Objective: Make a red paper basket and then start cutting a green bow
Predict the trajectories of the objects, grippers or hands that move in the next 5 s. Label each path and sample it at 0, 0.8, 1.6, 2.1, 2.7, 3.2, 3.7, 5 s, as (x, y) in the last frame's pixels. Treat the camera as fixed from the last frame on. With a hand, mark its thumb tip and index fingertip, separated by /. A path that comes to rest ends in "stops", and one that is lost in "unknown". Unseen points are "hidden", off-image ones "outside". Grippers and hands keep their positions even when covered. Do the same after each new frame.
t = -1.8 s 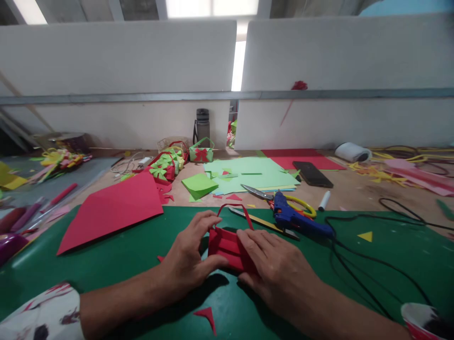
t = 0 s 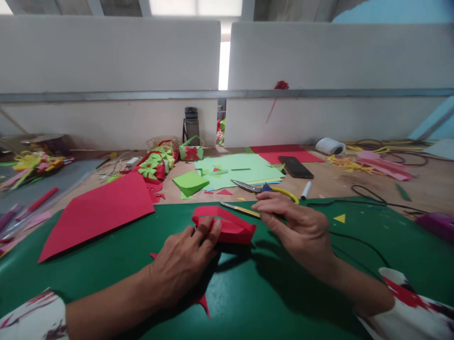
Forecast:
left hand: (211, 250)/(220, 225) (223, 248)/(225, 220) (226, 243)/(228, 221) (217, 240)/(226, 227) (223, 242)/(228, 226) (213, 232)/(220, 225) (220, 231)/(219, 233) (220, 222)/(222, 227)
right hand: (261, 214)/(256, 216) (257, 223)/(253, 223) (254, 230)/(245, 230) (256, 232)/(258, 232) (258, 228)/(253, 230) (258, 230)/(250, 240) (255, 232)/(251, 233) (244, 235)/(235, 233)

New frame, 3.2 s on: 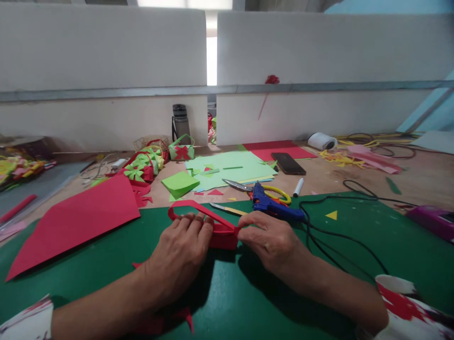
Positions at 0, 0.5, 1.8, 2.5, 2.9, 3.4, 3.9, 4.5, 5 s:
left hand: (200, 237)/(208, 228) (206, 235)/(207, 238) (206, 226)/(209, 231) (206, 235)/(214, 227) (204, 235)/(211, 233) (203, 239)/(217, 230) (211, 241)/(218, 236) (206, 251)/(219, 240) (209, 252)/(220, 242)
right hand: (246, 233)/(238, 244) (243, 235)/(239, 237) (232, 240)/(222, 238) (234, 238)/(223, 239) (234, 240)/(227, 232) (231, 242)/(226, 244) (231, 238)/(230, 245) (235, 242)/(232, 250) (236, 235)/(228, 225)

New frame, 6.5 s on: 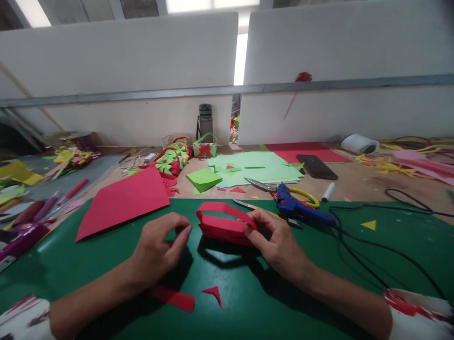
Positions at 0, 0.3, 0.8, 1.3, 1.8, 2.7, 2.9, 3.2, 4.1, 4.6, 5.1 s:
left hand: (192, 231)/(193, 233) (205, 232)/(204, 222) (203, 240)/(209, 235) (212, 245)/(215, 250) (218, 244)/(221, 242) (221, 253)/(226, 251) (222, 255)/(228, 251) (208, 237)/(196, 241) (213, 234)/(216, 220) (212, 233)/(216, 229) (211, 225)/(212, 232)
right hand: (245, 224)/(247, 231) (245, 223)/(247, 230) (245, 225)/(247, 231) (243, 229)/(245, 231) (244, 235)/(241, 233) (237, 229)/(237, 234) (235, 224)/(237, 230) (237, 226)/(238, 229) (240, 232)/(234, 223) (237, 240)/(232, 207) (241, 227)/(233, 214)

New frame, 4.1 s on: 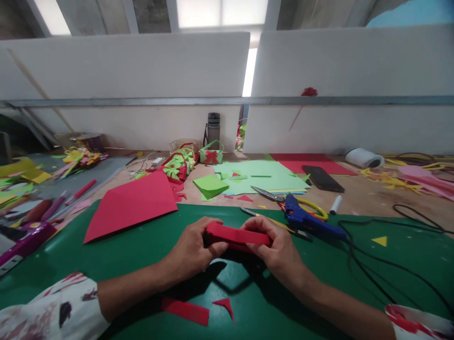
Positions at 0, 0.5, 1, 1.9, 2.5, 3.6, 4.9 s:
red paper basket with handle: (238, 237) (240, 237) (236, 238) (243, 232) (245, 230) (240, 235) (225, 208)
large red paper sheet: (133, 205) (133, 205) (133, 205) (133, 205) (133, 205) (133, 205) (132, 177)
left hand: (223, 243)/(225, 228) (223, 242)/(226, 238) (221, 234)/(221, 240) (227, 228)/(228, 231) (227, 234)/(227, 225) (227, 226)/(224, 233) (120, 182)/(121, 183)
right hand: (251, 242)/(245, 232) (248, 250)/(241, 216) (252, 237)/(242, 223) (263, 245)/(249, 227) (259, 234)/(254, 234) (256, 235)/(250, 232) (242, 211)/(244, 195)

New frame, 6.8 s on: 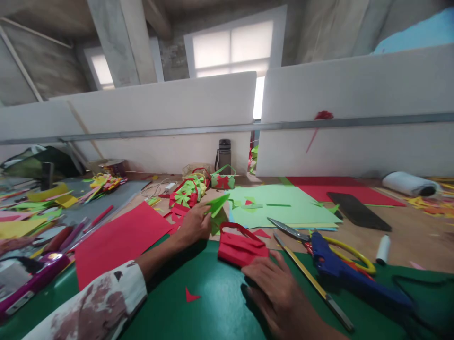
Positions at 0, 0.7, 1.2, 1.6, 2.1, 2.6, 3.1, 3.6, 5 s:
folded lime green paper: (219, 210) (239, 241) (257, 262) (259, 266) (257, 293) (255, 283) (248, 282) (250, 291) (254, 304)
left hand: (211, 213)/(217, 212) (238, 231)/(230, 221) (235, 246)/(223, 223) (226, 244)/(215, 218) (233, 241)/(243, 250) (241, 264)/(245, 279) (232, 252)/(240, 265) (236, 262)/(245, 276) (236, 299)/(235, 289)
right hand: (254, 284)/(241, 273) (254, 289)/(268, 243) (288, 248)/(287, 216) (296, 247)/(295, 220) (287, 253)/(280, 223) (300, 255)/(296, 223) (293, 327)/(286, 274) outside/(267, 338) (297, 327)/(282, 306)

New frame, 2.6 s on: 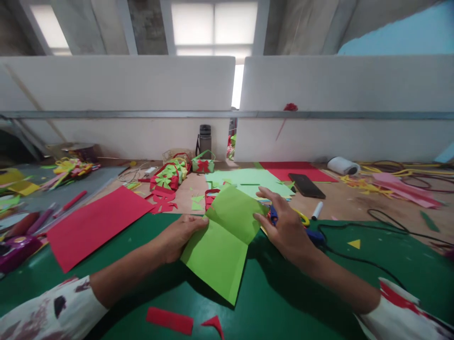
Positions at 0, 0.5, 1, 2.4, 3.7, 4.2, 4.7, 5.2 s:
folded lime green paper: (226, 237) (219, 236) (220, 240) (226, 250) (228, 252) (228, 251) (228, 252) (230, 247)
left hand: (214, 222)/(217, 233) (208, 216)/(214, 225) (211, 222)/(217, 232) (210, 251)/(210, 245) (213, 246)/(213, 222) (214, 245)/(215, 220) (214, 246)/(216, 227) (226, 267)/(231, 249)
right hand: (258, 212)/(257, 189) (248, 255)/(245, 223) (248, 273)/(230, 264) (252, 260)/(244, 249) (259, 257)/(252, 266) (255, 261)/(248, 262) (250, 262)/(251, 266) (251, 261)/(252, 269)

